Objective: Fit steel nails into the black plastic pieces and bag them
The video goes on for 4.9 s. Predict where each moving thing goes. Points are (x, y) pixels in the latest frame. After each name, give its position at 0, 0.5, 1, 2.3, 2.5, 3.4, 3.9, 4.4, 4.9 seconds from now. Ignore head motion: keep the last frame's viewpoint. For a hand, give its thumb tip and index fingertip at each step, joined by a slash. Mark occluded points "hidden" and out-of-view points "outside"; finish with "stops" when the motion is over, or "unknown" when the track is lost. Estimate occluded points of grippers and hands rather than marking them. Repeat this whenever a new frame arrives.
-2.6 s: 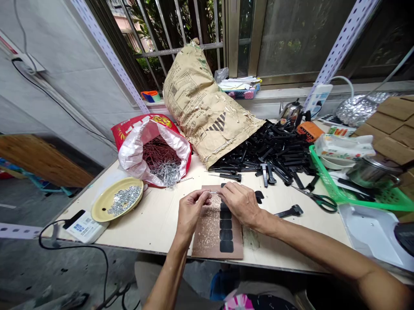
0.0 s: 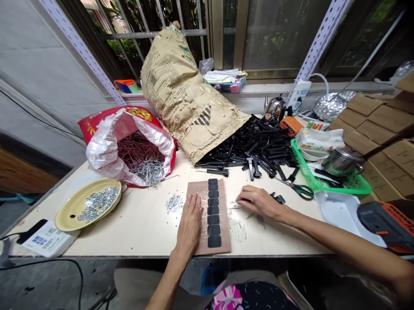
black plastic piece with nail: (262, 205) (279, 215) stops
black plastic piece with nail: hidden hidden (204, 167) (236, 196) (237, 197) (242, 201) (245, 201) (250, 191) (244, 189)
left hand: (201, 210)/(201, 196) (183, 206)/(184, 196) (173, 196)/(174, 197) (196, 190)/(194, 190) (198, 191)/(195, 189) (201, 192)/(201, 192) (203, 194)/(204, 193) (199, 198)/(197, 190) (192, 202)/(190, 194)
right hand: (239, 203)/(238, 205) (208, 176)/(210, 176) (206, 171)/(204, 172) (209, 192)/(201, 189) (209, 193)/(205, 190) (211, 195)/(210, 195) (213, 197)/(212, 197) (221, 188)/(222, 190) (220, 203)/(221, 210)

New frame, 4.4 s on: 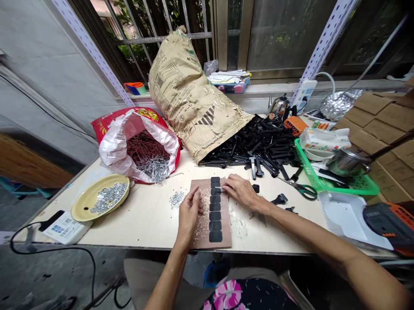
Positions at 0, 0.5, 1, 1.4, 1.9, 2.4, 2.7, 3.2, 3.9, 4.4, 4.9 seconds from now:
black plastic piece with nail: (251, 188) (243, 182) (240, 188) (264, 200) (272, 205) stops
black plastic piece with nail: hidden hidden hidden hidden (208, 164) (215, 164) (226, 171) (220, 192) (231, 194) (242, 195) (240, 197)
left hand: (201, 193)/(200, 187) (194, 198)/(194, 191) (193, 197)/(194, 190) (193, 197)/(194, 191) (187, 200)/(189, 193) (170, 195)/(173, 193) (174, 194)/(178, 195) (183, 187)/(183, 188) (196, 189)/(193, 188) (201, 191)/(201, 190) (203, 194)/(203, 193)
right hand: (223, 186)/(224, 187) (221, 200)/(223, 206) (222, 205)/(223, 206) (255, 202)/(257, 204) (209, 163)/(210, 164) (215, 165)/(212, 165) (220, 175)/(212, 170) (205, 191)/(196, 186) (208, 193)/(201, 190) (211, 192)/(211, 192) (212, 196)/(209, 195)

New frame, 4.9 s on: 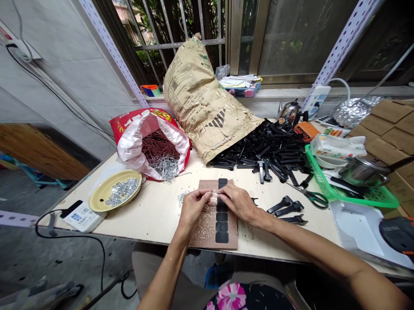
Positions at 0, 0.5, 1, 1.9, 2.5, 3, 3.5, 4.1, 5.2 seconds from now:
black plastic piece with nail: (248, 199) (252, 201) (252, 208) (253, 200) (274, 199) stops
black plastic piece with nail: hidden hidden hidden hidden hidden (217, 165) (222, 168) (234, 190) (242, 194)
left hand: (212, 194)/(212, 192) (213, 196)/(212, 192) (203, 200)/(200, 192) (201, 199)/(200, 193) (200, 201)/(200, 194) (176, 196)/(178, 194) (183, 193)/(187, 195) (194, 184)/(193, 186) (205, 186)/(203, 186)
right hand: (220, 197)/(218, 195) (224, 198)/(221, 197) (228, 210)/(229, 215) (227, 208)/(227, 212) (236, 182)/(237, 184) (214, 170)/(215, 170) (218, 169)/(216, 170) (207, 190)/(200, 187) (215, 189)/(212, 188)

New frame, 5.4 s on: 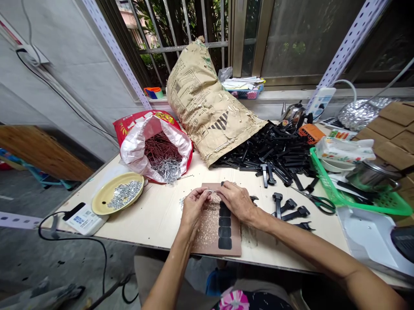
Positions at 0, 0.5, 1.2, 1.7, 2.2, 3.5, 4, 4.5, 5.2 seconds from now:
black plastic piece with nail: (248, 198) (252, 197) (247, 204) (260, 191) (257, 206) (262, 209) (270, 212) (269, 207) hidden
bunch of black plastic pieces with nails fitted: hidden hidden hidden hidden hidden hidden (296, 210) (296, 210) (283, 213)
left hand: (210, 191)/(208, 190) (214, 194)/(213, 194) (216, 198)/(216, 197) (208, 200)/(207, 194) (205, 200)/(206, 193) (206, 200)/(206, 194) (207, 199)/(206, 193) (210, 200)/(210, 195) (212, 199)/(211, 195)
right hand: (219, 193)/(217, 193) (221, 196)/(223, 198) (222, 200)/(219, 201) (234, 189)/(235, 191) (232, 198)/(232, 206) (233, 205)/(236, 211) (250, 207)/(249, 209) (246, 198)/(243, 200) (295, 211)/(280, 201)

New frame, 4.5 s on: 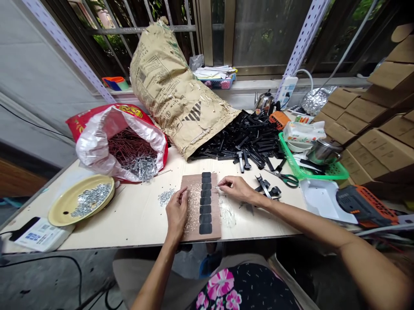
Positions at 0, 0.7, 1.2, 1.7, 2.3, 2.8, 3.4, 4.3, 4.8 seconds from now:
bunch of black plastic pieces with nails fitted: (267, 190) (256, 193) (265, 188) (298, 190) hidden hidden hidden hidden hidden
bunch of black plastic pieces: hidden hidden hidden hidden hidden hidden (218, 160) (220, 162) (205, 165)
left hand: (187, 193)/(188, 188) (189, 191)/(189, 188) (190, 191)/(189, 187) (194, 191)/(192, 185) (189, 191)/(189, 187) (200, 189)/(200, 184) (218, 162)/(220, 160) (227, 161)/(226, 159) (211, 163)/(209, 160)
right hand: (222, 185)/(220, 187) (264, 190)/(251, 183) (249, 193)/(249, 197) (298, 178)/(295, 178) (305, 235)/(295, 223) (241, 165)/(243, 161) (241, 150)/(243, 148) (228, 164)/(227, 168) (236, 162)/(237, 156)

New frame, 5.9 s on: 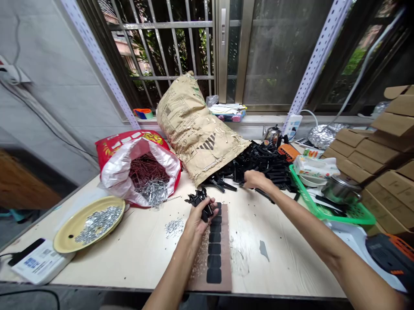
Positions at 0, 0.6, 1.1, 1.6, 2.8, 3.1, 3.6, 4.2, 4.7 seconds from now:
bunch of black plastic pieces: (201, 203) (151, 224) (136, 227) (146, 222) (121, 226) (124, 223) (136, 221) (119, 224) (121, 223)
long steel nail: (173, 198) (173, 198) (171, 203) (162, 192) hidden hidden hidden hidden hidden
left hand: (212, 198)/(210, 199) (168, 221)/(166, 221) (152, 222)/(149, 222) (156, 222)/(153, 221) (141, 219)/(135, 215) (141, 217)/(135, 214) (146, 221)/(139, 214) (136, 222)/(130, 218) (137, 221)/(134, 217)
right hand: (247, 186)/(245, 183) (180, 204)/(180, 204) (180, 199)/(180, 199) (168, 190)/(168, 191) (220, 184)/(221, 187) (164, 204)/(160, 207) (153, 177)/(154, 172) (155, 196)/(155, 196) (156, 203)/(156, 203)

